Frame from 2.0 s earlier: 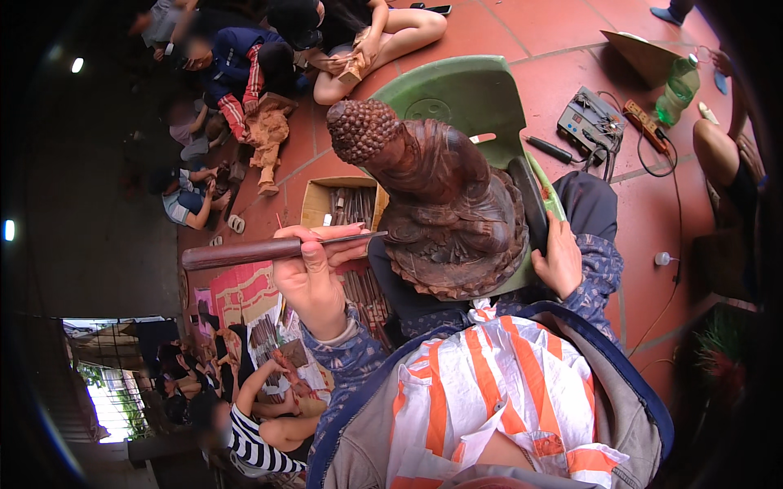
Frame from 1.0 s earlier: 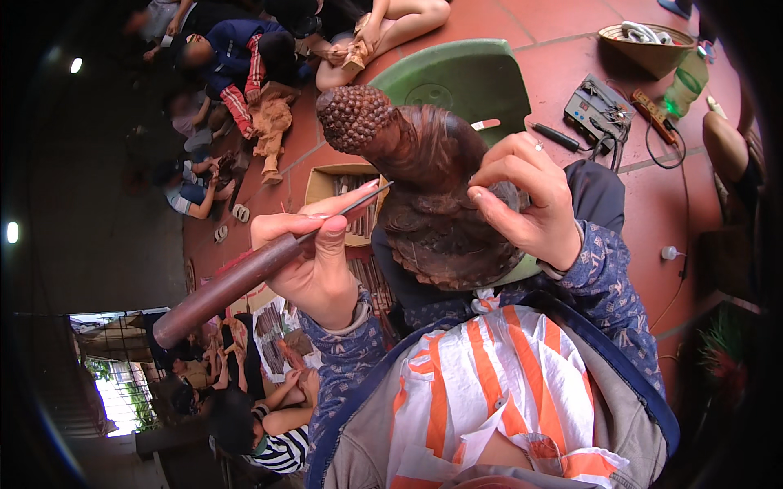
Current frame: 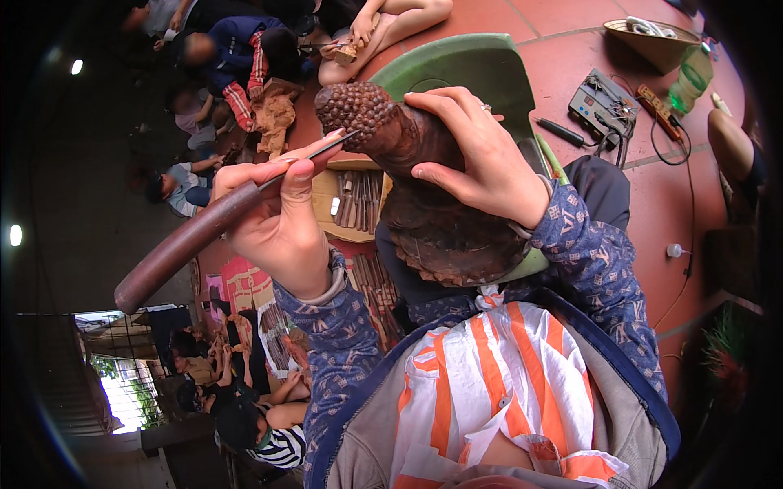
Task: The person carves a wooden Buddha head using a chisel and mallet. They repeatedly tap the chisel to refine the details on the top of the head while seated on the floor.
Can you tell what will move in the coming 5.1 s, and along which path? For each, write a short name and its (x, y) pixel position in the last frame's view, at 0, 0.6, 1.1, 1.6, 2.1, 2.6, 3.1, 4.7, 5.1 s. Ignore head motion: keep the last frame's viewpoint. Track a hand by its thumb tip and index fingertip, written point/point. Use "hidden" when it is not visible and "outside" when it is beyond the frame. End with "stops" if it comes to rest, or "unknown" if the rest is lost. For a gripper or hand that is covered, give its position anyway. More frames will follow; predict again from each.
chisel with dark wooden handle: (239, 205) (248, 218) (275, 248) (268, 241) (259, 229) (257, 223) (270, 241) (244, 211) (249, 240)
left hand: (306, 158)/(271, 166) (310, 163)/(278, 173) (337, 164)/(301, 186) (331, 181)/(291, 192) (318, 164)/(279, 182) (322, 162)/(285, 178) (334, 160)/(302, 178) (327, 148)/(306, 154) (288, 186)/(273, 191)

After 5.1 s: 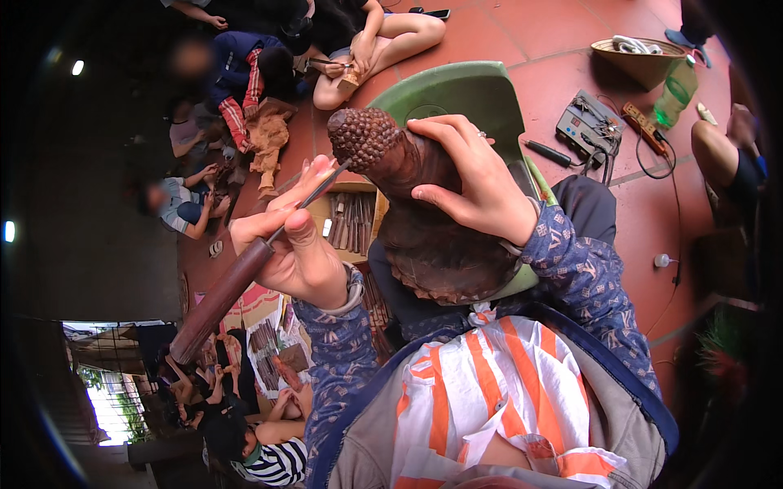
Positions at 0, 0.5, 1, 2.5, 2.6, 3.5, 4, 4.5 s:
chisel with dark wooden handle: (257, 256) (288, 255) (443, 215) hidden hidden (517, 135) (499, 137) (508, 126)
dark wooden Buddha statue: (428, 205) (422, 212) (422, 225) (442, 218) (444, 216) (452, 216) (440, 209) (444, 217)
left hand: (296, 205)/(280, 209) (353, 188)/(334, 189) (452, 271)/(442, 254) (438, 136)/(365, 107) (431, 136)/(365, 109) (413, 133)/(366, 104) (429, 132)/(379, 105) (429, 134)/(380, 107)
right hand: (423, 190)/(417, 125) (422, 192)/(417, 126) (473, 290)/(449, 207) unknown

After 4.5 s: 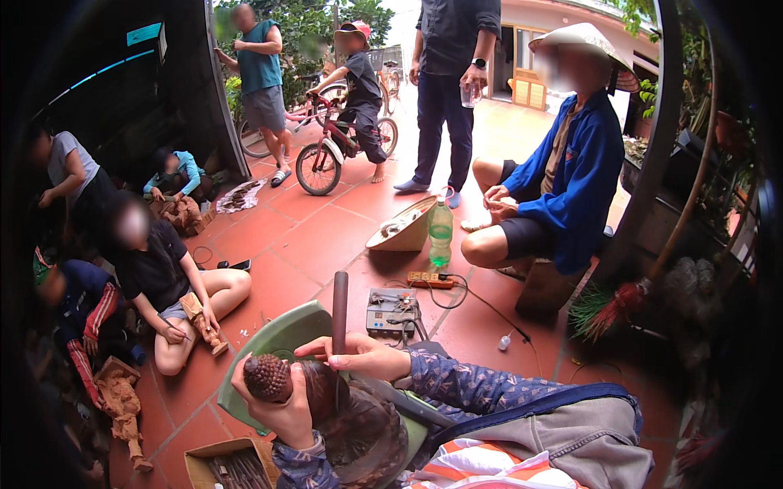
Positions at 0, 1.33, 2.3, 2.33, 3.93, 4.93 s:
chisel with dark wooden handle: (339, 340) (367, 321) (318, 300) (314, 297) (364, 355) (345, 328)
left hand: (291, 367)/(250, 357) (301, 369)/(257, 350) (293, 361)/(266, 346) (293, 361)/(268, 346) (300, 362)/(254, 346) (304, 360)/(257, 346)
right hand: (331, 361)/(315, 361) (358, 335)/(355, 346) (299, 323)/(291, 320) (299, 323)/(288, 315) (310, 375)/(309, 363) (310, 358)/(323, 347)

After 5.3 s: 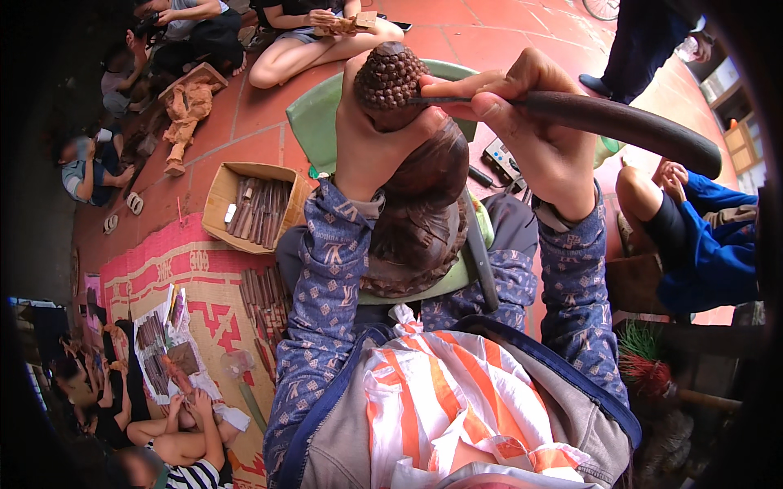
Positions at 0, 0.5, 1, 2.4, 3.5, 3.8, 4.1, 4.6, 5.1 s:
chisel with dark wooden handle: (553, 108) (558, 81) (559, 104) (539, 180) (507, 213) (490, 209) (485, 210) (508, 199) (508, 200)
right hand: (474, 99)/(502, 103) (478, 82)/(509, 85) (478, 101)/(499, 109) (470, 138)/(483, 124) (452, 161)/(475, 162) (440, 158)/(466, 157) (438, 159)/(466, 158) (445, 148)/(461, 151) (452, 152)/(475, 155)

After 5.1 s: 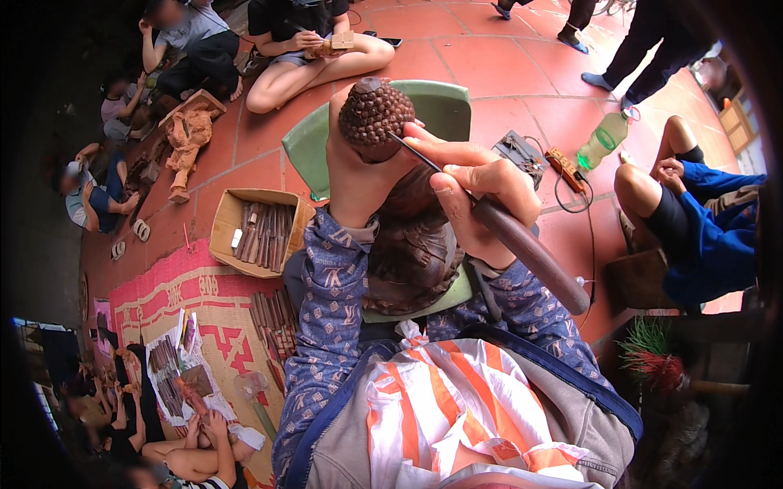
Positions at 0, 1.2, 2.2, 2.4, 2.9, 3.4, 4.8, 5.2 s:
chisel with dark wooden handle: (492, 216) (478, 242) (524, 206) (516, 213) (530, 169) (507, 220) (483, 254) (497, 239)
left hand: (430, 144)/(378, 91) (421, 141)/(380, 93) (423, 144)/(381, 91) (424, 144)/(382, 91) (430, 145)/(388, 91) (428, 142)/(381, 91) (387, 243)/(368, 234) (361, 236)/(327, 187)
right hand: (435, 175)/(457, 176) (413, 182)/(436, 187) (435, 163)/(469, 173) (430, 165)/(461, 170) (453, 150)/(479, 163) (425, 178)/(454, 180) (468, 289)/(436, 243) (486, 264)/(478, 227)

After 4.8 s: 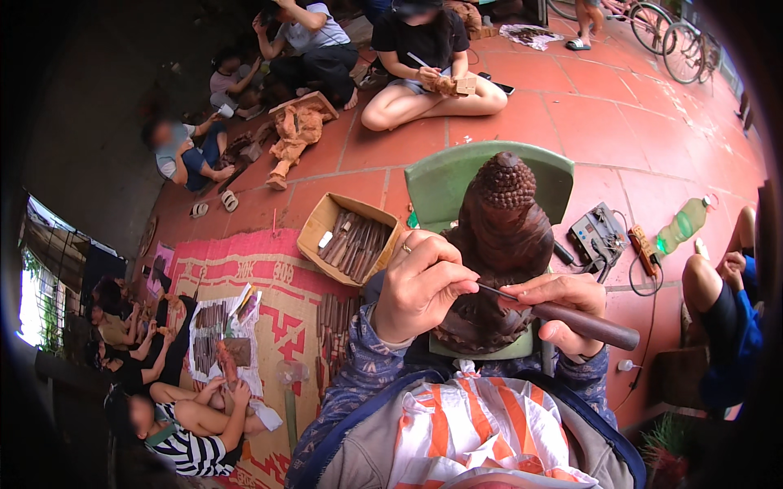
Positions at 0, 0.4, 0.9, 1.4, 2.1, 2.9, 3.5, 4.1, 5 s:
chisel with dark wooden handle: (557, 314) (570, 304) (593, 297) (585, 300) (542, 302) (530, 304) (542, 307) (552, 308) (540, 328)
left hand: (481, 287)/(468, 275) (466, 276)/(449, 228) (503, 252)/(453, 144) (531, 263)/(490, 121) (524, 252)/(503, 141) (524, 250)/(503, 142) (526, 245)/(505, 142) (531, 234)/(505, 143) (509, 241)/(517, 146)
right hand: (537, 340)/(522, 297) (556, 323)/(558, 291) (598, 316)/(583, 290) (591, 328)/(563, 286) (511, 307)/(520, 287) (509, 304)/(508, 289) (512, 292)/(518, 289) (511, 287)/(528, 281) (502, 322)/(522, 298)

